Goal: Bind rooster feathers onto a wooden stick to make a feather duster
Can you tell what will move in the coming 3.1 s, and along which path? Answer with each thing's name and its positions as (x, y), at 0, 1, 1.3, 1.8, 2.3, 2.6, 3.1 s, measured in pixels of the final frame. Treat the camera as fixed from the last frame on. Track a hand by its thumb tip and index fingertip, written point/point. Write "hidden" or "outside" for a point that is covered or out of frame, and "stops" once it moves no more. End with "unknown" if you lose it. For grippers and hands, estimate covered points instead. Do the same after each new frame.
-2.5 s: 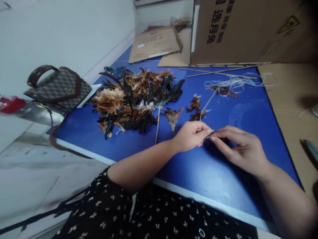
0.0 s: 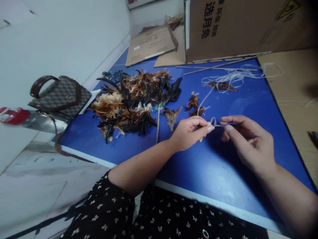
white plastic string: (214, 123) (209, 127) (210, 130) (212, 129) (209, 133) stops
left hand: (217, 129)/(212, 131) (215, 127)/(210, 128) (218, 132)/(211, 133) (212, 127)/(211, 121) (217, 130)/(212, 128) (213, 130)/(210, 130) (211, 128)/(209, 127)
right hand: (223, 127)/(221, 121) (220, 128)/(217, 128) (214, 132)/(212, 128) (214, 129)/(216, 128) (214, 130)/(213, 128) (213, 129)/(213, 129) (213, 132)/(211, 131)

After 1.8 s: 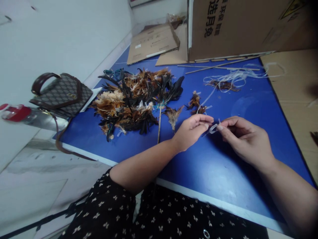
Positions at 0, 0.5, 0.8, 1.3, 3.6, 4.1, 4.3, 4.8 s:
white plastic string: (214, 128) (212, 132) (212, 133) (211, 132) hidden (210, 131) (204, 135) (202, 145)
left hand: (214, 126)/(214, 120) (219, 129)/(215, 127) (216, 129)/(212, 129) (213, 127)/(211, 126) (202, 110)/(201, 108) (153, 175)/(143, 189) (148, 166)/(146, 175) (196, 148)/(196, 149)

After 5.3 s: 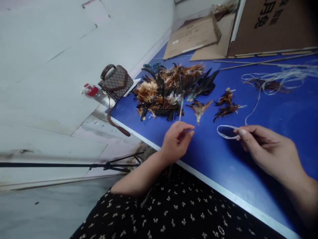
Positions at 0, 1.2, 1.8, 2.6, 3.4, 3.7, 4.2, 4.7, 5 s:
white plastic string: (233, 131) hidden (252, 121) (244, 112) (220, 103) (232, 117) (233, 115) (229, 116) (225, 118)
thin wooden stick: (180, 118) (228, 85) (252, 125) (242, 111) (238, 125) (250, 125) (248, 129) (242, 128) (238, 131)
bunch of black rooster feathers: (201, 86) (201, 86) (201, 86) (201, 86) (201, 86) (201, 86) (200, 83) (190, 67) (192, 70)
left hand: (194, 133)/(193, 128) (229, 72)/(227, 75) (252, 104)/(252, 112) (251, 109)/(246, 101) (224, 84)/(218, 96) (226, 88)/(224, 98) (200, 98)/(195, 98) (199, 75)/(197, 81) (207, 84)/(208, 83)

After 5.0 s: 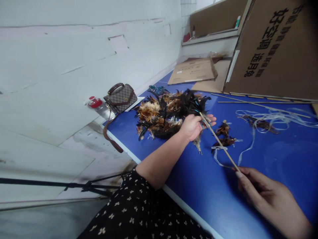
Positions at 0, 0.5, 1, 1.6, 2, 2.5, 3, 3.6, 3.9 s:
white plastic string: (222, 151) (222, 153) (222, 154) (223, 160) (229, 171) (234, 168) (233, 168) (231, 169) (230, 171)
thin wooden stick: (236, 167) (237, 165) (236, 167) (232, 172) (236, 185) (244, 184) (244, 185) (241, 186) (239, 186)
bunch of black rooster feathers: (194, 103) (194, 101) (198, 98) (205, 102) (213, 108) (220, 112) (218, 110) (219, 112) (215, 114)
left hand: (206, 117)/(207, 116) (203, 115)/(207, 114) (205, 112)/(205, 114) (214, 116)/(213, 120) (222, 122)/(221, 125) (225, 129)/(224, 132) (224, 130)/(220, 131) (230, 130)/(225, 136) (223, 127)/(219, 137)
right hand: (237, 179)/(232, 171) (239, 177)/(236, 172) (235, 179)/(232, 176) (241, 160)/(238, 158) (217, 132)/(220, 131) (222, 127)/(226, 132) (222, 130)/(226, 131) (222, 130)/(228, 132) (219, 130)/(222, 133)

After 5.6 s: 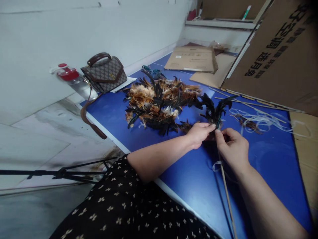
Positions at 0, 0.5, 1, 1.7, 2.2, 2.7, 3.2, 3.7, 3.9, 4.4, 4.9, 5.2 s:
white plastic string: (218, 165) (216, 163) (218, 163) (219, 164) (222, 170) (223, 173) (230, 179) (234, 181) (232, 180) (231, 181) (229, 179) (230, 182)
thin wooden stick: (224, 179) (223, 180) (224, 181) (224, 184) (225, 192) (227, 195) (233, 200) (236, 197) (234, 196) (234, 197) (232, 191) (232, 192)
bunch of black rooster feathers: (216, 110) (213, 112) (212, 113) (213, 111) (212, 113) (216, 116) (230, 117) (236, 116) (234, 115) (228, 117) stops
left hand: (220, 124)/(217, 129) (222, 125)/(217, 131) (220, 125)/(216, 131) (218, 130)/(220, 132) (223, 134)/(222, 136) (225, 137)/(226, 141) (234, 140)/(236, 148) (237, 141)/(238, 149) (236, 141)/(234, 148) (236, 141)/(235, 148) (234, 138)/(231, 147) (237, 140)/(232, 150)
right hand: (216, 131)/(218, 138) (213, 135)/(216, 138) (215, 135)/(217, 138) (221, 127)/(221, 129) (217, 127)/(219, 130) (220, 128)/(222, 138) (224, 129)/(233, 140) (230, 128)/(237, 139) (227, 128)/(234, 140) (229, 130)/(233, 143) (221, 129)/(230, 142) (221, 128)/(228, 143)

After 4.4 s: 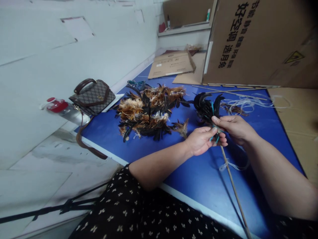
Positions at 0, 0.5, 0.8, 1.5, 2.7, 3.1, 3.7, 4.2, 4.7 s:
white plastic string: (226, 165) (225, 164) (226, 166) (228, 167) (220, 159) (219, 159) (219, 159) (221, 163) (222, 162)
thin wooden stick: (232, 179) (229, 174) (230, 175) (231, 175) (224, 172) (223, 172) (223, 172) (226, 176) (228, 178)
bunch of black rooster feathers: (209, 108) (209, 106) (211, 106) (215, 97) (200, 104) (200, 104) (202, 104) (204, 106) (205, 106)
left hand: (222, 127)/(222, 134) (220, 125)/(219, 134) (223, 126)/(221, 136) (221, 127)/(225, 132) (209, 125)/(214, 127) (210, 124)/(212, 129) (210, 126)/(212, 130) (212, 130)/(217, 135) (213, 128)/(215, 130)
right hand: (211, 119)/(220, 129) (205, 120)/(218, 130) (206, 119)/(217, 131) (215, 117)/(214, 123) (204, 121)/(211, 128) (203, 122)/(209, 127) (201, 122)/(208, 130) (200, 124)/(211, 133) (204, 123)/(212, 131)

